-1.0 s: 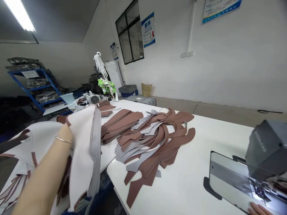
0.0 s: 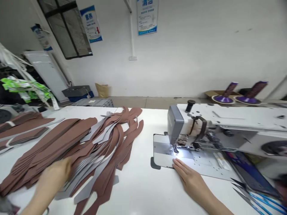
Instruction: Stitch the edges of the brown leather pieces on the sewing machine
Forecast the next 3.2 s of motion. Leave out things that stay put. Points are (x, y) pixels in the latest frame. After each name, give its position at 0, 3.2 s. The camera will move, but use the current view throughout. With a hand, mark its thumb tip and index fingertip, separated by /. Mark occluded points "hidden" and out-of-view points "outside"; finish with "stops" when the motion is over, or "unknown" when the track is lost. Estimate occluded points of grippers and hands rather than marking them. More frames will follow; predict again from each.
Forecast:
right hand: (183, 172)/(172, 164) (162, 161)/(164, 158)

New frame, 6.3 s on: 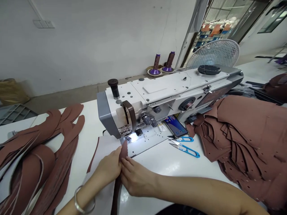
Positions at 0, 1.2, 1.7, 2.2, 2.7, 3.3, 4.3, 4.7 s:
wide brown leather panel with grey backing: (102, 188) (112, 184) (113, 184) (115, 190) (115, 189) (115, 188) stops
narrow curved brown leather strip: (118, 185) (125, 177) (125, 176) (127, 186) (127, 186) (128, 187) (129, 189) (131, 189)
left hand: (116, 163)/(121, 146) (123, 155)/(129, 144) (123, 155)/(130, 150) (125, 153)/(131, 149) (125, 150)/(132, 145) (128, 151)/(133, 146) (127, 150)/(130, 143) (124, 153)/(129, 143)
right hand: (123, 179)/(120, 172) (129, 171)/(127, 165) (129, 172)/(126, 164) (130, 171)/(126, 163) (130, 167)/(126, 160) (130, 164)/(127, 158) (130, 164)/(127, 158) (130, 162)/(128, 157)

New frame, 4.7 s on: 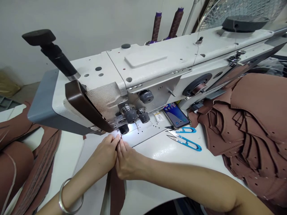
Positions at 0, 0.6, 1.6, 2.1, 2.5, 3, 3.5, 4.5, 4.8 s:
wide brown leather panel with grey backing: (95, 191) (89, 149) (97, 181) (94, 186) (93, 154) (96, 184) (94, 151) (88, 150) (86, 149)
narrow curved brown leather strip: (117, 190) (111, 174) (118, 187) (121, 192) (119, 196) (118, 190) (115, 193) (111, 190) (111, 188)
left hand: (111, 149)/(119, 136) (109, 150)/(117, 138) (112, 144)/(119, 133) (114, 147)/(121, 141) (113, 155)/(122, 141) (111, 147)/(120, 136) (112, 153)/(121, 138) (109, 152)/(117, 140) (108, 150)/(117, 137)
right hand: (116, 160)/(115, 154) (117, 163)/(118, 156) (119, 157)/(115, 150) (118, 163)/(115, 155) (116, 169)/(114, 159) (116, 163)/(114, 154) (115, 167)/(113, 159) (115, 166)/(113, 159) (115, 163)/(113, 156)

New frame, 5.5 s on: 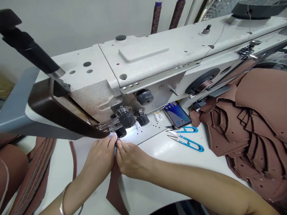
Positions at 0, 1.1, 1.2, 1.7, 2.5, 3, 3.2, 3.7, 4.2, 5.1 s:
wide brown leather panel with grey backing: (83, 150) (83, 149) (83, 150) (85, 152) (87, 154) (89, 152) (89, 152) (89, 146) hidden hidden
narrow curved brown leather strip: (114, 185) (120, 177) (120, 177) (118, 177) (117, 180) (113, 176) (113, 176) (112, 174) (112, 173) (112, 162)
left hand: (110, 145)/(115, 135) (110, 145)/(115, 141) (112, 144)/(117, 146) (113, 143)/(118, 144) (112, 146)/(116, 149) (112, 147)/(115, 144) (113, 147)/(115, 148) (111, 146)/(115, 147) (113, 141)/(118, 139) (109, 138)/(111, 142)
right hand: (120, 157)/(116, 149) (122, 150)/(121, 149) (121, 150)/(121, 149) (120, 148)/(120, 147) (118, 164)/(115, 151) (118, 170)/(115, 157) (116, 168)/(113, 154) (114, 169)/(112, 155) (114, 165)/(112, 153) (115, 159)/(111, 146)

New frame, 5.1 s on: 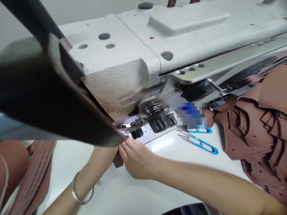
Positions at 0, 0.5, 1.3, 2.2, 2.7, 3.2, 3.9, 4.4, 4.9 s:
wide brown leather panel with grey backing: hidden (95, 140) (91, 137) outside hidden outside (64, 214) outside outside
narrow curved brown leather strip: (118, 160) (118, 159) (118, 159) hidden hidden outside (95, 185) (96, 179) (102, 187)
left hand: (115, 135)/(116, 139) (115, 135)/(117, 139) (114, 135)/(117, 133) unknown
right hand: (122, 157)/(117, 143) (123, 157)/(116, 144) (123, 160)/(117, 148) (126, 158)/(117, 154) (123, 166)/(114, 161) unknown

